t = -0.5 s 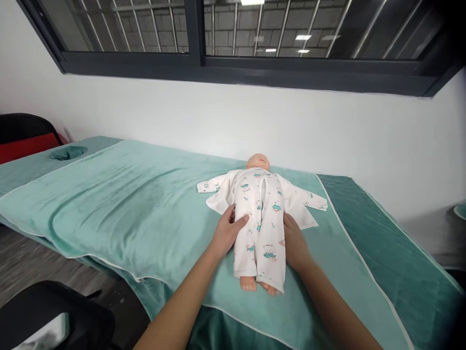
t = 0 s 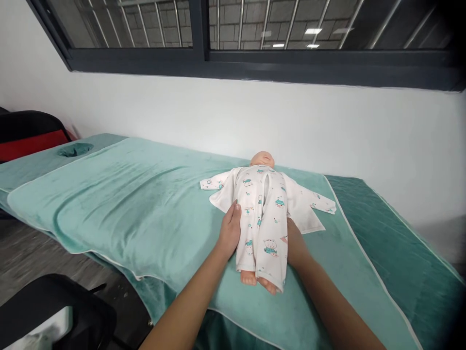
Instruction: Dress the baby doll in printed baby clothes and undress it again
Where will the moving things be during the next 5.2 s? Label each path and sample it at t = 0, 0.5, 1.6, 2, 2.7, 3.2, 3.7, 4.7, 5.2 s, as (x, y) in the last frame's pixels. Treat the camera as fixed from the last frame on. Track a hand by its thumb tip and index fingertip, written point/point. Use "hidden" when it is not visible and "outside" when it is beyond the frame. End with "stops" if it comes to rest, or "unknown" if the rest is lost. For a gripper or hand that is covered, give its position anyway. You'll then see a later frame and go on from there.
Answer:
white printed baby shirt: (263, 185) (263, 185) (263, 185) (262, 190) (265, 192) (263, 192) (264, 200) stops
left hand: (240, 205)/(244, 200) (244, 208)/(244, 197) (228, 220)/(233, 220) (221, 210)/(222, 207) (257, 203)/(261, 205) (247, 195)/(252, 195) (258, 165)/(263, 165) (261, 164)/(261, 166) (263, 164)/(262, 166)
right hand: (270, 230)/(265, 223) (270, 227)/(266, 220) (269, 232)/(267, 222) (279, 237)/(273, 235) (311, 220)/(317, 227) (279, 199)/(281, 200) (264, 168)/(270, 174) (266, 163)/(264, 166) (264, 164)/(263, 167)

